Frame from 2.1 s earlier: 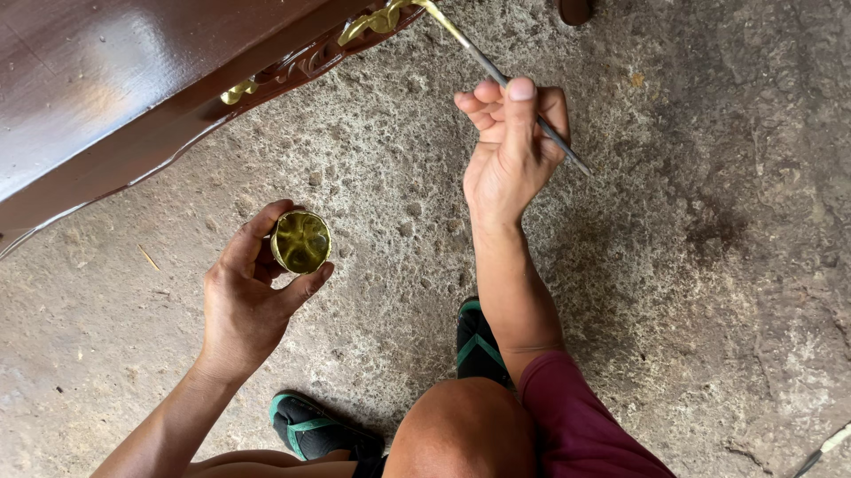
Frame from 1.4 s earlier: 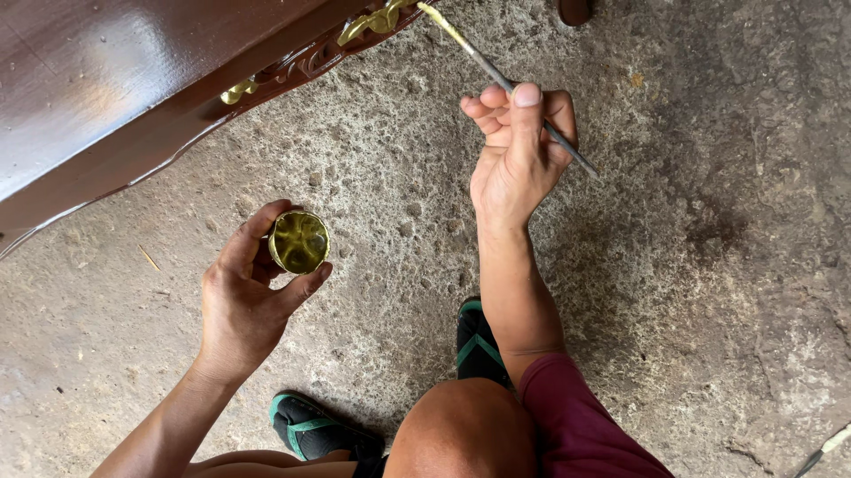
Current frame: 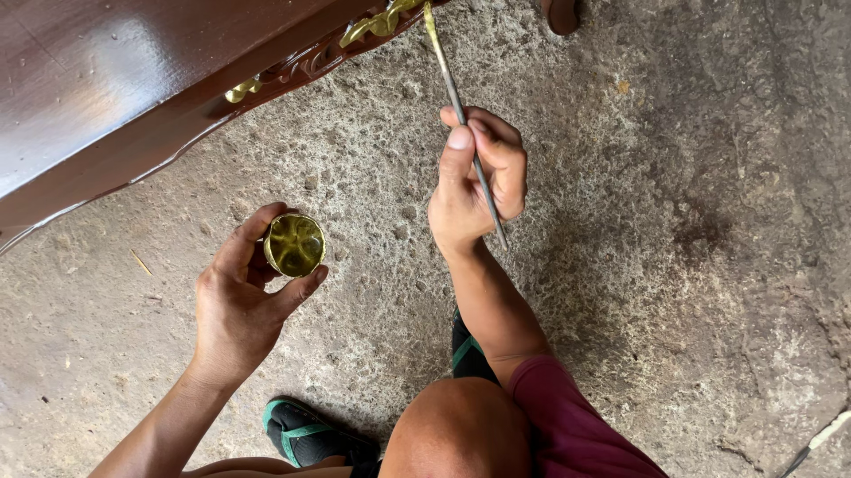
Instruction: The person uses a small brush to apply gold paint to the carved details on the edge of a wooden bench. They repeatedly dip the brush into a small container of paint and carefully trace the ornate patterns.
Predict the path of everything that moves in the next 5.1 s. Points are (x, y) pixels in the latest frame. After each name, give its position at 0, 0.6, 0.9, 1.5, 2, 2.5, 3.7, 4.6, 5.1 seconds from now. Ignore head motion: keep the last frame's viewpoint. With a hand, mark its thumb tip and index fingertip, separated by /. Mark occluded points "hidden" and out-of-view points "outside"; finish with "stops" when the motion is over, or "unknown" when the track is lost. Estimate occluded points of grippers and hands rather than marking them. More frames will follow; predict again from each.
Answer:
thin gray paintbrush: (463, 125) (454, 124) (443, 128) (460, 187) (410, 283) (415, 250) (481, 84) (472, 78) (469, 72)
right hand: (459, 134)/(467, 132) (446, 133)/(455, 128) (437, 140)/(449, 130) (452, 197)/(467, 185) (372, 273)/(388, 260) (387, 248)/(398, 238) (491, 92)/(495, 97) (493, 85)/(486, 92) (493, 78)/(483, 86)

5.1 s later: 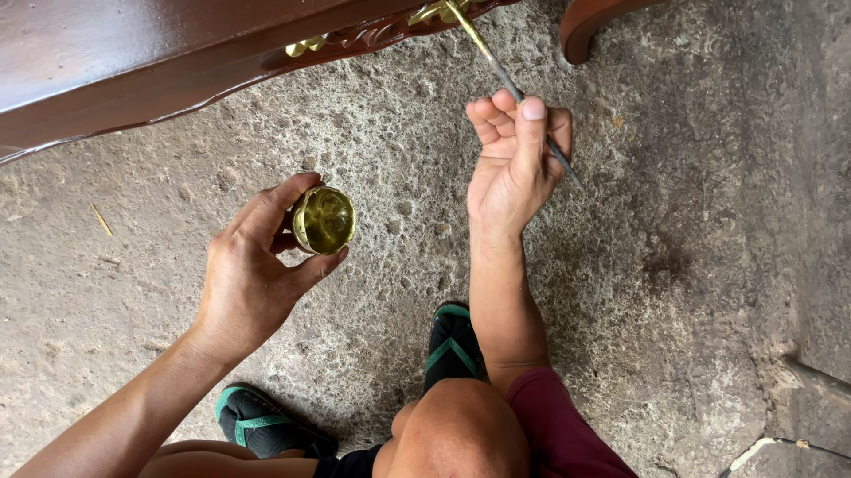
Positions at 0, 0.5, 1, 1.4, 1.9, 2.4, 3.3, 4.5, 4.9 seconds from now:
small gold paint cup: (323, 220) (323, 220) (321, 220) (322, 219) (323, 221) (320, 223) (330, 247) (309, 309) (353, 292)
thin gray paintbrush: (516, 96) (517, 93) (525, 110) (474, 130) (459, 127) (465, 176) (483, 262) (527, 276) outside
left hand: (339, 254)/(312, 178) (341, 254)/(313, 179) (340, 253)/(311, 179) (341, 253)/(313, 176) (339, 255)/(314, 179) (338, 256)/(310, 180) (334, 274)/(326, 209) (334, 342)/(294, 272) (364, 340)/(344, 256)
right hand: (537, 106)/(525, 111) (537, 105)/(525, 110) (535, 123)/(534, 122) (469, 142)/(484, 137) (452, 137)/(466, 137) (460, 184)/(475, 180) (470, 260)/(486, 260) (541, 289)/(552, 277) outside

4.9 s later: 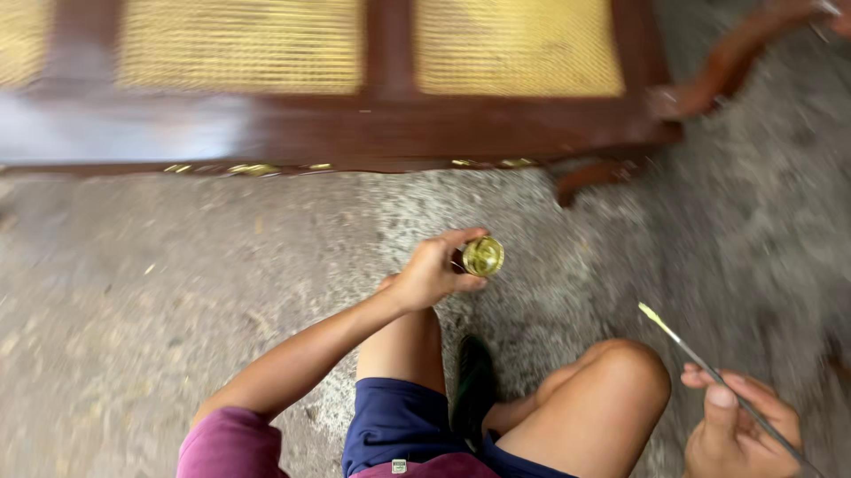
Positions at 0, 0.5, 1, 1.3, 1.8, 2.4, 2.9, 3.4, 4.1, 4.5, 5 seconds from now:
thin gray paintbrush: (730, 390) (734, 447) (746, 400) (675, 336) (607, 288) (572, 281) (564, 274) (595, 252) (572, 203) (580, 198) (584, 198)
left hand: (481, 289)/(482, 234) (488, 280)/(503, 227) (485, 282)/(499, 235) (483, 287)/(497, 243) (489, 285)/(490, 238) (497, 278)/(495, 231) (499, 278)/(500, 230) (500, 274)/(497, 228) (484, 277)/(473, 233) (479, 277)/(470, 233) (477, 277)/(469, 233)
right hand: (718, 386)/(723, 391) (723, 434)/(729, 437) (725, 384)/(734, 392) (668, 337)/(678, 335) (603, 286)/(612, 278) (552, 274)/(562, 268) (542, 267)/(554, 263) (597, 243)/(597, 248) (571, 209)/(583, 206) (578, 204)/(590, 201) (584, 205)/(595, 202)

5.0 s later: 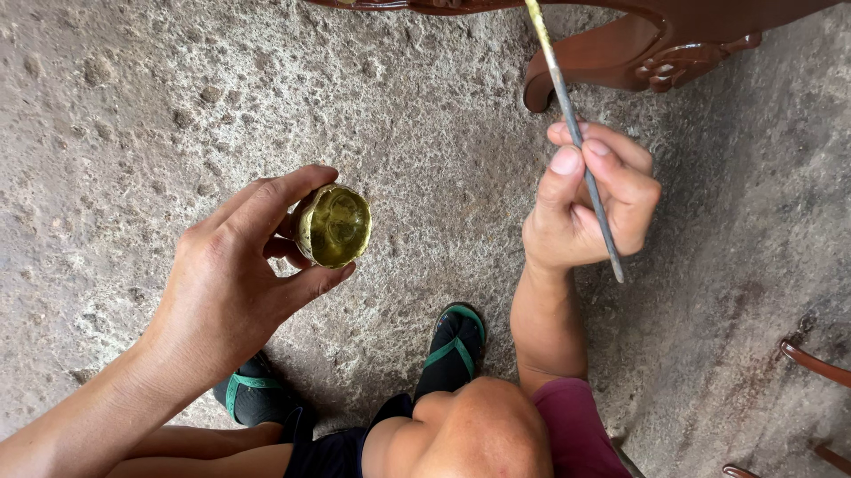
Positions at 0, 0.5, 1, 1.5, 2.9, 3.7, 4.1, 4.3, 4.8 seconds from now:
thin gray paintbrush: (576, 138) (552, 139) (542, 134) (593, 134) (610, 127) (613, 123) (611, 133) (598, 131) (588, 136)
right hand: (572, 153)/(594, 150) (541, 153)/(557, 156) (533, 138)/(544, 140) (593, 154)/(614, 151) (607, 125)/(620, 128) (611, 125)/(625, 127) (602, 135)/(624, 133) (590, 134)/(617, 129) (592, 141)/(604, 143)

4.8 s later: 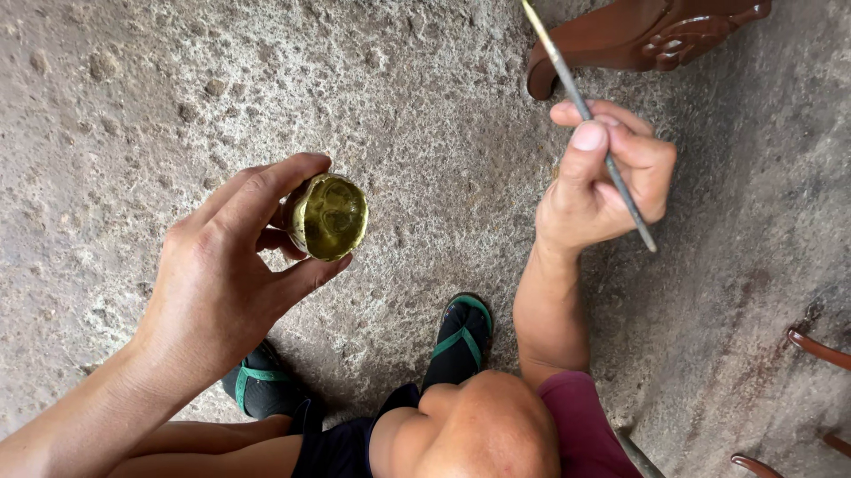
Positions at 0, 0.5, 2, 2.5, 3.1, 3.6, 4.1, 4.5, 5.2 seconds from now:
small gold paint cup: (327, 216) (326, 216) (327, 217) (328, 217) (323, 218) (320, 216) (344, 213) (367, 235) (365, 233)
thin gray paintbrush: (589, 123) (595, 119) (626, 119) (638, 124) (604, 132) (604, 142) (585, 304) (505, 343) (535, 266)
left hand: (338, 258)/(323, 165) (338, 256)/(322, 162) (337, 259)/(323, 165) (337, 258)/(321, 164) (338, 261)/(316, 168) (335, 259)/(312, 165) (352, 256)/(336, 169) (373, 270)/(366, 187) (375, 272)/(365, 185)
right hand: (594, 128)/(606, 131) (597, 111)/(603, 121) (617, 99)/(634, 108) (632, 105)/(647, 113) (614, 122)/(603, 143) (611, 125)/(605, 146) (585, 318)/(601, 295) (464, 316)/(488, 304) (523, 266)/(527, 255)

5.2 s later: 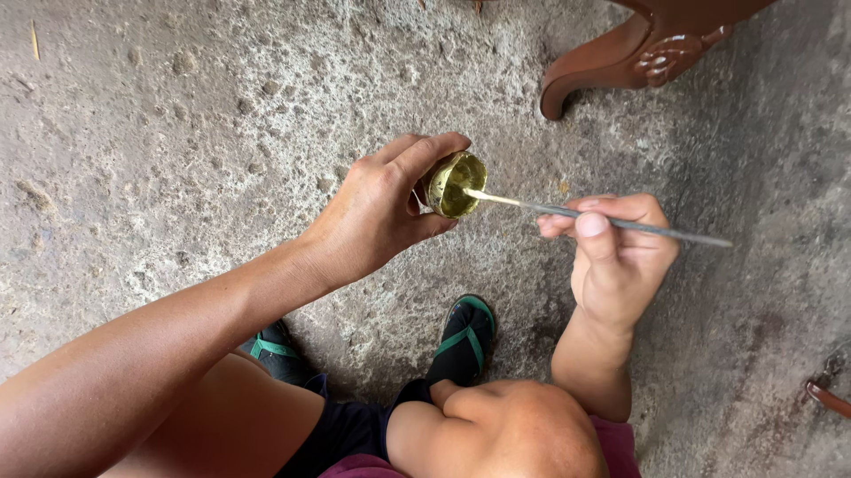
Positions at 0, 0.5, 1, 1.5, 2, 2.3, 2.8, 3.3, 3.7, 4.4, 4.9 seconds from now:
small gold paint cup: (455, 185) (440, 175) (432, 172) (430, 171) (428, 171) (431, 170) (418, 173) stops
thin gray paintbrush: (597, 219) (644, 201) (607, 128) (614, 130) (604, 128) (602, 129) (584, 130) stops
left hand: (454, 222)/(465, 142) (443, 215)/(448, 129) (432, 213)/(440, 128) (432, 212)/(439, 128) (430, 209)/(437, 128) (433, 210)/(440, 127) (421, 209)/(423, 129) (419, 211)/(417, 130) stops
right hand: (588, 217)/(590, 211) (649, 206)/(656, 195) (602, 136)/(617, 130) (604, 132)/(621, 127) (599, 128)/(610, 125) (600, 127)/(610, 125) (583, 146)/(592, 151) (587, 130)/(597, 134) (588, 130)/(597, 135) (580, 128)/(593, 133) (577, 128)/(591, 131)

